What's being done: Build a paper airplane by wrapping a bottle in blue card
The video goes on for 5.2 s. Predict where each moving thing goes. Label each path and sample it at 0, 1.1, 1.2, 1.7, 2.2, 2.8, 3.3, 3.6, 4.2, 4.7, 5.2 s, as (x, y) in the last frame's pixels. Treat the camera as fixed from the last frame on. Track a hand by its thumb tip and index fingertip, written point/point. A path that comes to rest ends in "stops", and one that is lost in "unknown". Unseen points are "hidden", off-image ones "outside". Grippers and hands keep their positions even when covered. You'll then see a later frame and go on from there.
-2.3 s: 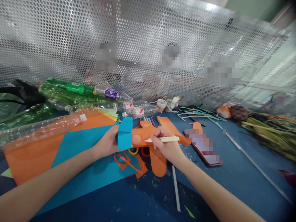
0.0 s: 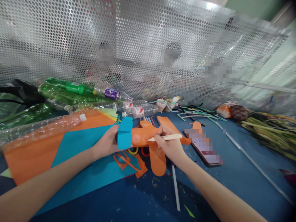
cream marker pen: (166, 138) (167, 137) (166, 137) (165, 137) (164, 138) (163, 139) (163, 139) (164, 139) (164, 138) (177, 131) (170, 133)
right hand: (155, 135)/(161, 139) (156, 134)/(162, 138) (156, 134)/(162, 139) (154, 135)/(161, 139) (153, 136)/(160, 139) (153, 135)/(159, 140) (152, 136)/(159, 140) (152, 136)/(159, 140) (153, 135)/(160, 140) (167, 121)/(167, 130) (157, 127)/(162, 131)

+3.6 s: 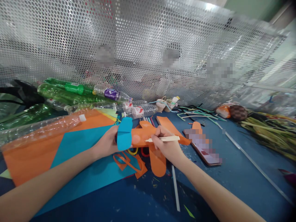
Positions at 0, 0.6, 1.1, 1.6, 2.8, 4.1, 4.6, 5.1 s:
cream marker pen: (163, 139) (164, 138) (177, 131) (170, 133) (168, 133) (167, 134) (168, 134) (170, 133)
right hand: (152, 136)/(159, 140) (153, 135)/(159, 140) (166, 121)/(166, 130) (157, 127)/(162, 131) (157, 128)/(165, 133) (156, 129)/(164, 134) (157, 129)/(164, 134) (159, 129)/(166, 134)

